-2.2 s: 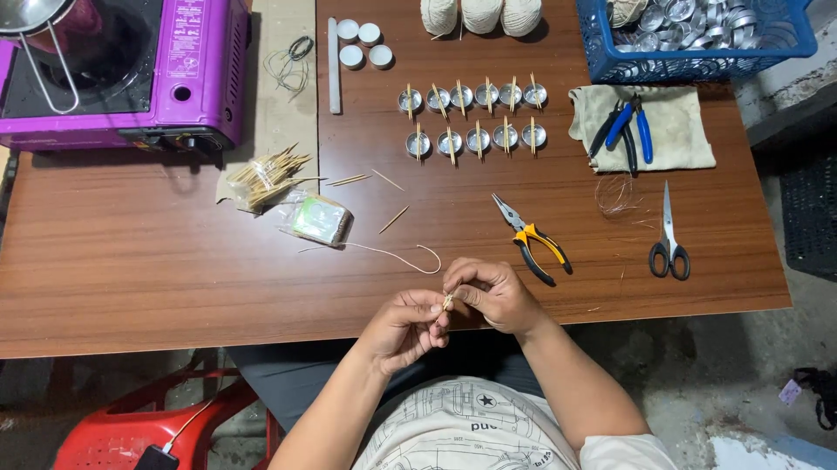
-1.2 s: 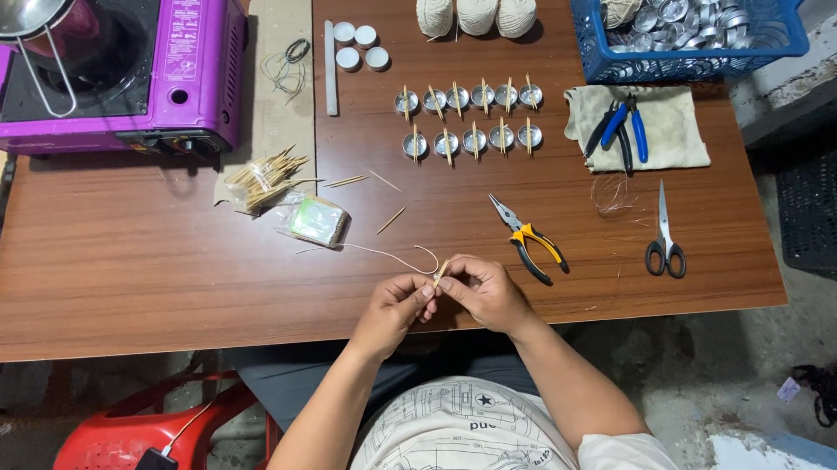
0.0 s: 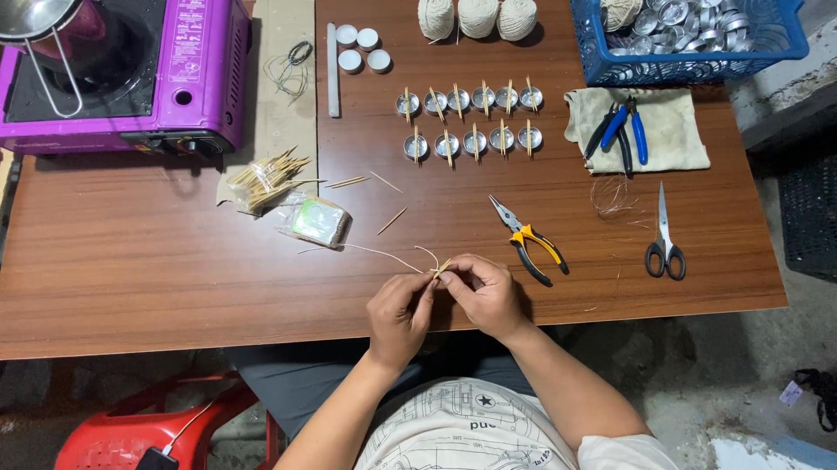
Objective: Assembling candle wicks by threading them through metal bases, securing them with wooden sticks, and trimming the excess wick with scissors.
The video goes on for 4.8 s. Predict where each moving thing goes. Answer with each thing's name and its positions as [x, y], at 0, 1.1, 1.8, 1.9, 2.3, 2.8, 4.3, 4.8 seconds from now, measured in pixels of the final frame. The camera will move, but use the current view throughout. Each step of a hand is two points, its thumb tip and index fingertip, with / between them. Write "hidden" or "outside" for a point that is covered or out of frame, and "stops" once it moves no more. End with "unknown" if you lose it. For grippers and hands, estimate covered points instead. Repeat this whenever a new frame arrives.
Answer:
right hand: [440, 273]/[440, 273] [450, 271]/[440, 262] [441, 281]/[436, 275] [438, 281]/[438, 278] [440, 282]/[441, 285] [448, 276]/[441, 268] [434, 280]/[443, 294] [434, 281]/[445, 293]

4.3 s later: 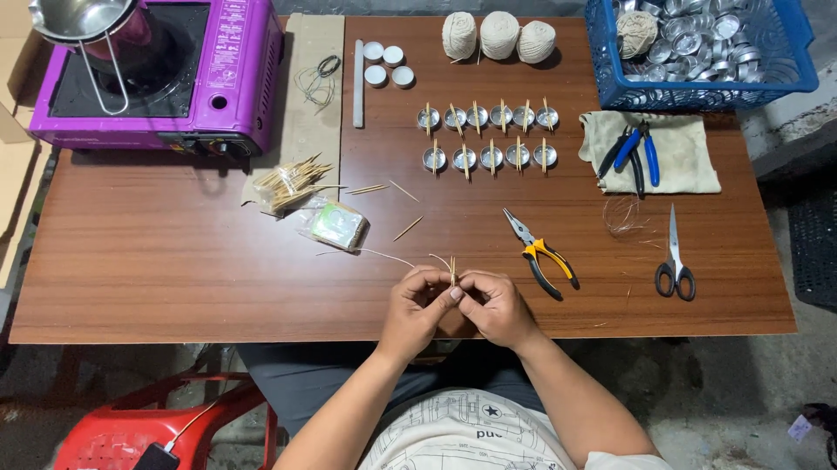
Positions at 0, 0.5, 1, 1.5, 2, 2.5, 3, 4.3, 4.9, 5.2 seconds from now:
left hand: [459, 290]/[455, 278] [458, 291]/[453, 278] [451, 284]/[450, 279] [444, 284]/[446, 286] [445, 288]/[446, 287] [445, 289]/[446, 288] [445, 287]/[445, 288] stops
right hand: [449, 288]/[457, 302] [449, 289]/[459, 301] [455, 297]/[456, 295] [716, 27]/[718, 15] [683, 47]/[694, 38] [697, 35]/[696, 35] [698, 49]/[695, 27] [585, 58]/[565, 57] [434, 89]/[438, 76] [443, 73]/[445, 66]

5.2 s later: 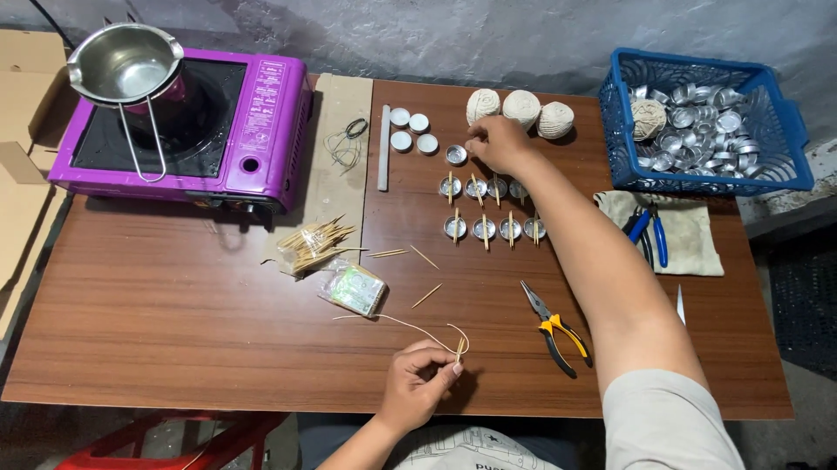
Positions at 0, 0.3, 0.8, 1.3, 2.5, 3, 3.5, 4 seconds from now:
tied toothpick wick holder: [459, 351] [434, 302] [450, 293] [471, 171] [454, 154] stops
length of white wick string: [413, 326] [413, 326] [413, 326] [413, 326] [413, 326] [413, 326] [413, 326] [440, 336]
left hand: [460, 364]/[460, 368] [442, 323]/[444, 325] [464, 310]/[465, 306] [463, 330]/[458, 320] [464, 337]/[461, 330] [424, 327]/[424, 325] [422, 321]/[421, 312] [439, 292]/[442, 261]
right hand: [467, 145]/[468, 137] [471, 269]/[466, 259] [458, 322]/[454, 327] [473, 184]/[472, 198] [455, 170]/[459, 179] [468, 300]/[462, 296] [451, 327]/[456, 323] [474, 293]/[474, 298]

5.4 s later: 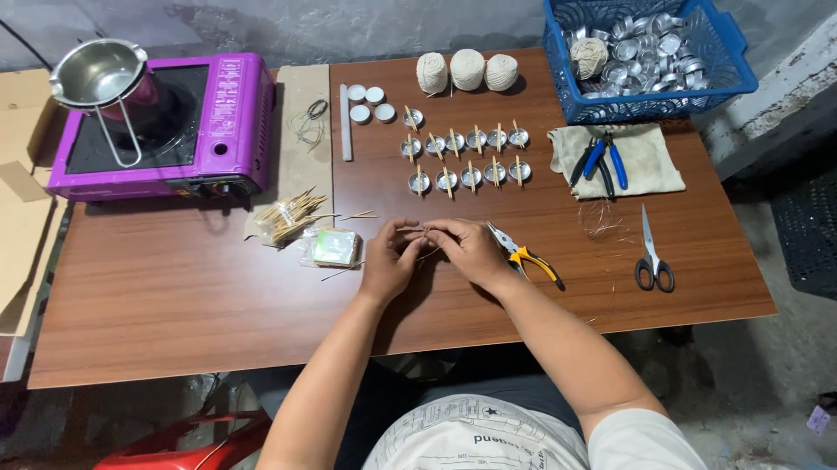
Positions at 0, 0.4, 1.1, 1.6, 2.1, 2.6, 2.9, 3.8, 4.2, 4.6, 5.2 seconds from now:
length of white wick string: [424, 256] [359, 265] [426, 231] [431, 228] [435, 234] [439, 239] [439, 243] [421, 222] [423, 220] [426, 245] [360, 263]
pair of wooden toothpicks: [416, 230] [419, 237] [428, 235] [435, 232] [434, 236] [433, 246] [435, 249] [431, 228] stops
left hand: [425, 241]/[420, 223] [425, 244]/[423, 226] [428, 241]/[429, 235] [420, 243]/[426, 234] [422, 241]/[429, 238] [427, 247]/[437, 241] [428, 249]/[440, 245] [420, 238]/[424, 238] stops
right hand: [430, 230]/[424, 226] [426, 233]/[419, 233] [437, 225]/[433, 213] [446, 219]/[443, 218] [445, 220]/[441, 220] [440, 225]/[437, 224] [438, 225]/[434, 225] [429, 235]/[425, 228] [432, 236]/[425, 226] [435, 243]/[425, 227] [438, 228]/[432, 227]

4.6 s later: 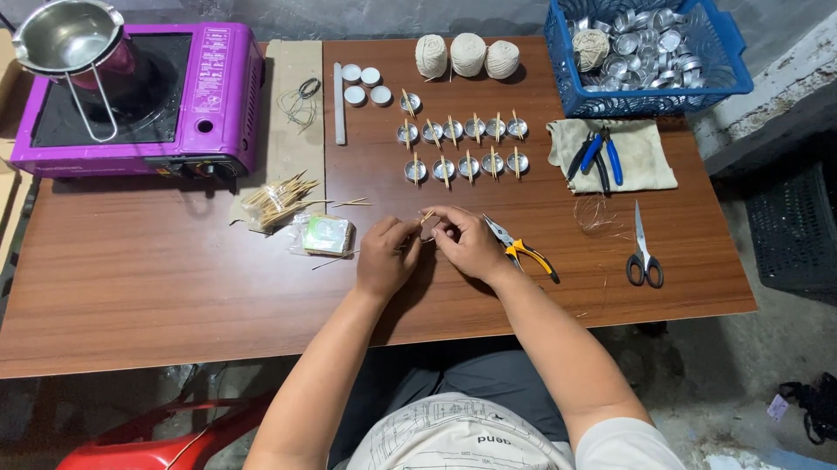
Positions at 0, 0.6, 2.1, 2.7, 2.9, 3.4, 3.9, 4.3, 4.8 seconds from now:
length of white wick string: [425, 235] [357, 252] [350, 253] [351, 253] stops
left hand: [417, 233]/[421, 230] [424, 235]/[426, 230] [422, 231]/[428, 234] [421, 231]/[427, 235] [420, 232]/[426, 235] [427, 239]/[432, 248] [424, 237]/[430, 247] stops

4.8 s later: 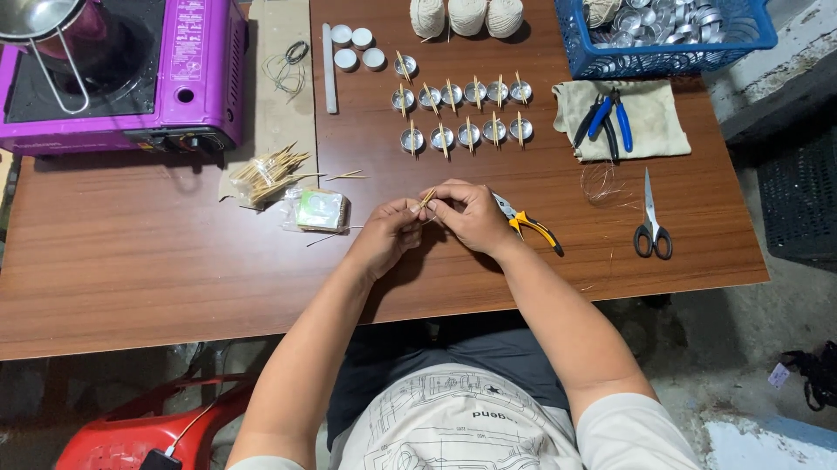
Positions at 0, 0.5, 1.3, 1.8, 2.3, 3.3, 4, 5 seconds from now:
length of white wick string: [354, 228] [354, 228] [359, 225] [363, 224] [366, 224] [373, 223] [370, 225] [365, 226]
pair of wooden toothpicks: [426, 198] [426, 199] [430, 203] [436, 203] [448, 211] [449, 222] stops
coil of thin wire: [602, 184] [602, 184] [602, 184] [612, 185] [510, 172] [501, 167] [506, 167] [511, 170]
left hand: [422, 208]/[424, 216] [421, 207]/[424, 217] [423, 212]/[423, 224] [428, 214]/[434, 223] [438, 216]/[446, 223] [446, 226]/[450, 234] [444, 227]/[448, 238] [439, 224]/[446, 236]
right hand: [428, 204]/[419, 199] [430, 205]/[420, 201] [602, 277]/[584, 249] [577, 226]/[565, 218] [461, 215]/[461, 210] [466, 229]/[450, 227] [454, 233]/[443, 224] [452, 234]/[445, 222]

